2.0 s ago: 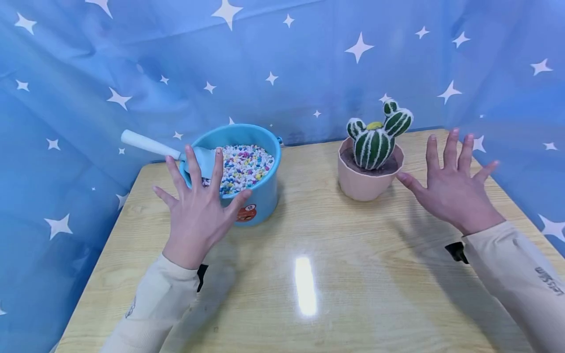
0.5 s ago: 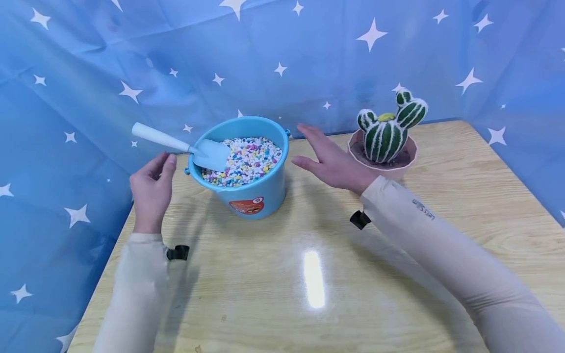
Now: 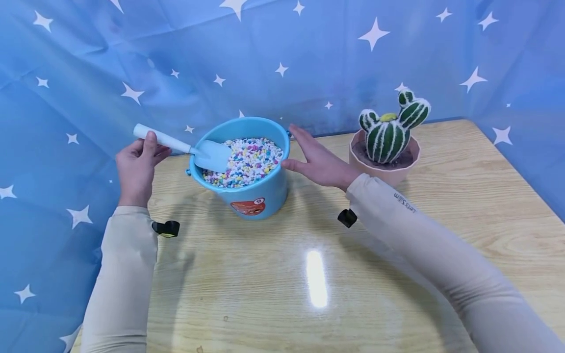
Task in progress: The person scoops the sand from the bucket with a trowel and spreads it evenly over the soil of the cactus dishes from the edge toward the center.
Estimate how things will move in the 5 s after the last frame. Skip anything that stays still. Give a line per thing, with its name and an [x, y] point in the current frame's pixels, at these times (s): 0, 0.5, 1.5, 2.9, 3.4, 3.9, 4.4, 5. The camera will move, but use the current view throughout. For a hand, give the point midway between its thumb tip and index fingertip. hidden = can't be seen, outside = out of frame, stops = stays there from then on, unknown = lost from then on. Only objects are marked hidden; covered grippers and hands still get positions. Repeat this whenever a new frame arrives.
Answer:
light blue trowel with white handle: [189, 149] [190, 142] [205, 156] [201, 150] [208, 140] [229, 131] [250, 126] [281, 119]
left hand: [164, 135] [161, 112] [175, 138] [167, 150] [173, 141] [192, 129] [213, 122] [244, 110]
right hand: [290, 142] [287, 144] [285, 153] [297, 147] [337, 155] [366, 165] [403, 162] [421, 148]

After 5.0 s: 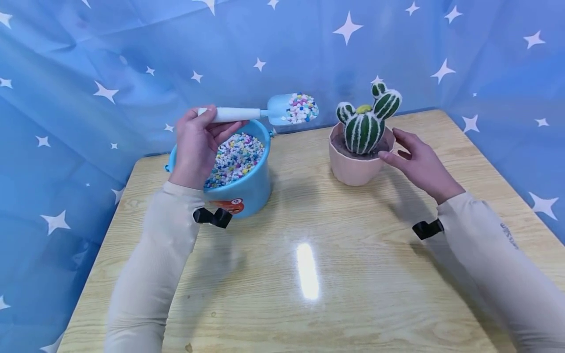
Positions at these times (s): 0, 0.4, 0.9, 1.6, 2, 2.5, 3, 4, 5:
light blue trowel with white handle: [259, 114] [279, 115] [289, 117] [295, 123] [294, 122] [294, 123] [298, 122] [312, 124] [177, 114]
left hand: [221, 106] [243, 105] [255, 106] [264, 107] [265, 106] [267, 105] [272, 102] [297, 96] [134, 84]
right hand: [395, 139] [389, 140] [386, 146] [383, 148] [384, 148] [383, 149] stops

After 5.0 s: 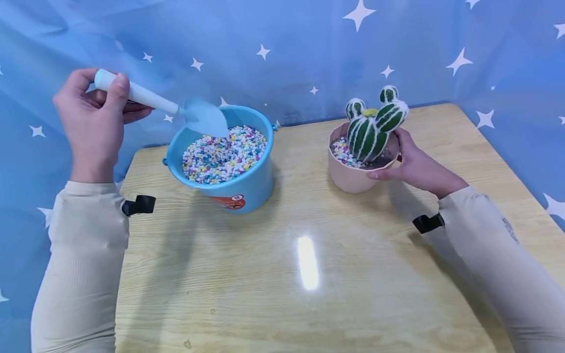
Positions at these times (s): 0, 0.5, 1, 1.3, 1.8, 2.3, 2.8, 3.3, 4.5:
light blue trowel with white handle: [175, 109] [163, 118] [175, 128] [179, 134] [181, 137] [183, 138] [182, 137] [180, 130] [236, 110]
left hand: [128, 76] [136, 83] [149, 103] [148, 112] [146, 118] [147, 124] [146, 129] [141, 123] [197, 100]

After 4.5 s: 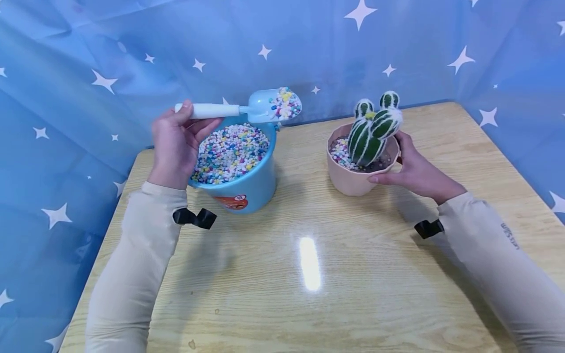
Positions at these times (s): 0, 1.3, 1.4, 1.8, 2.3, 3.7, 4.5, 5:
light blue trowel with white handle: [238, 110] [290, 121] [291, 122] [294, 124] [297, 128] [303, 132] [308, 134] [311, 134]
left hand: [200, 101] [257, 105] [258, 105] [262, 105] [267, 105] [276, 101] [288, 100] [294, 95]

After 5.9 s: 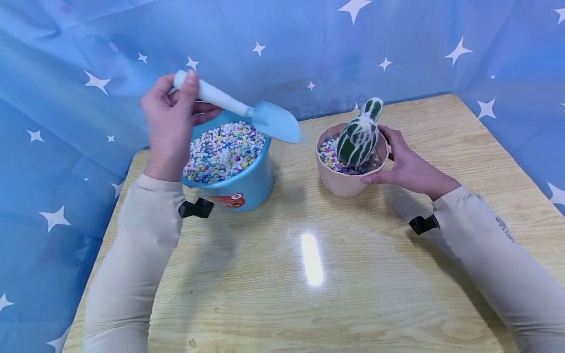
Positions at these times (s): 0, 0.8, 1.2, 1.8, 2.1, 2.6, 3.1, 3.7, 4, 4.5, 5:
light blue trowel with white handle: [245, 110] [159, 118] [162, 126] [164, 140] [166, 143] [176, 142] [176, 138] [204, 122] [224, 116] [250, 112] [269, 117]
left hand: [201, 75] [127, 71] [142, 87] [130, 110] [130, 119] [140, 128] [140, 128] [164, 115] [183, 107] [212, 99] [233, 99]

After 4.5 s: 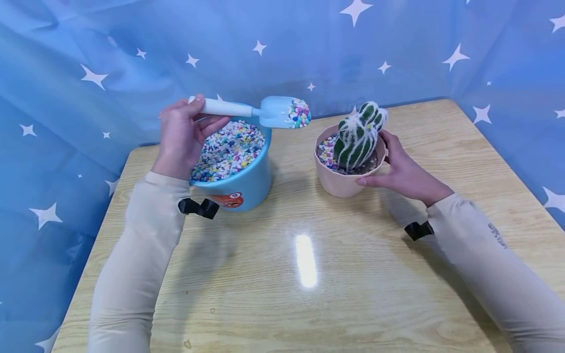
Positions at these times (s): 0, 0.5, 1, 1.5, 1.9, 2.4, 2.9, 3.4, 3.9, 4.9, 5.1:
light blue trowel with white handle: [251, 111] [269, 116] [274, 119] [277, 122] [280, 125] [282, 126] [287, 128] [290, 129] [294, 131] [206, 106] [179, 115]
left hand: [212, 96] [233, 97] [241, 97] [246, 97] [248, 97] [252, 95] [260, 93] [266, 89] [276, 91] [158, 81] [132, 86]

